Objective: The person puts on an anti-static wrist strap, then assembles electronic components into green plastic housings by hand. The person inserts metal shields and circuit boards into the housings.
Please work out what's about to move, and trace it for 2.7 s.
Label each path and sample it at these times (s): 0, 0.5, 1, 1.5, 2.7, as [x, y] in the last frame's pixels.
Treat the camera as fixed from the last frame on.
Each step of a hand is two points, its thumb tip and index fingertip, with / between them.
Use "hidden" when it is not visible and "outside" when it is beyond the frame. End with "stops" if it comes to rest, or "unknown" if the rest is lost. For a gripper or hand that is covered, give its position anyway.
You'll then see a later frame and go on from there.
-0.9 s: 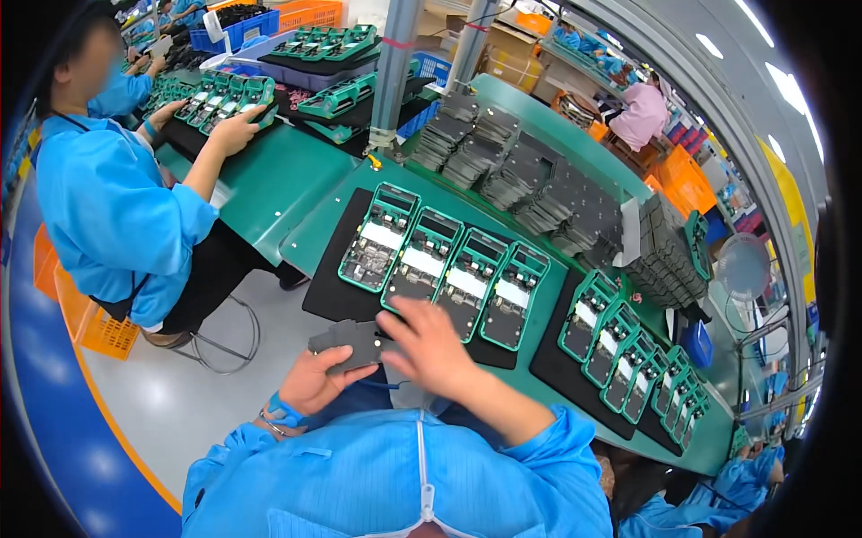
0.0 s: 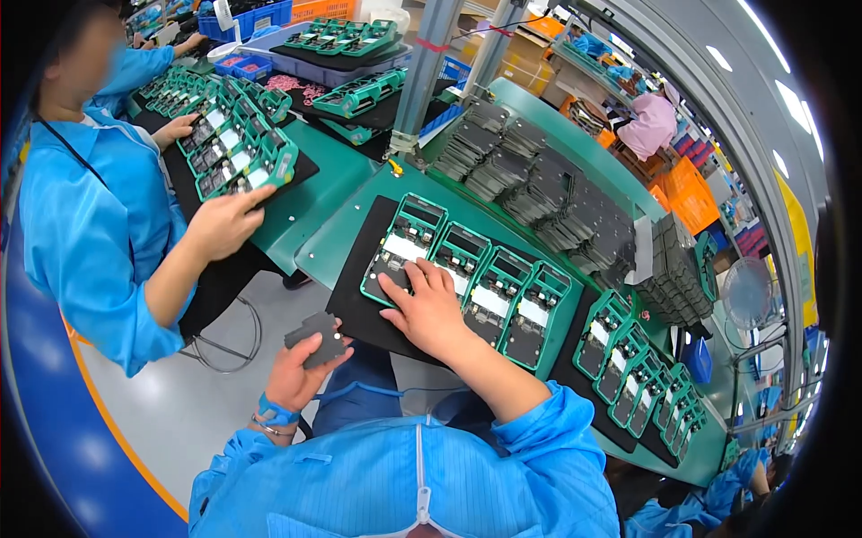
stack of dark gray metal shields: [315, 339] [332, 305] [287, 294] [319, 241] [498, 320]
dark gray metal shield: [389, 278] [405, 270] stops
black mat with four green housings: [455, 289] [455, 289] [455, 289] [453, 288] [567, 356]
left hand: [317, 337]/[330, 320] [337, 306]/[348, 282] [294, 297]/[298, 279] [324, 242]/[330, 232] [500, 327]/[507, 315]
right hand: [388, 313]/[386, 280] [445, 399]/[423, 397] [489, 390]/[502, 377] [493, 381]/[499, 374] [587, 438]/[593, 433]

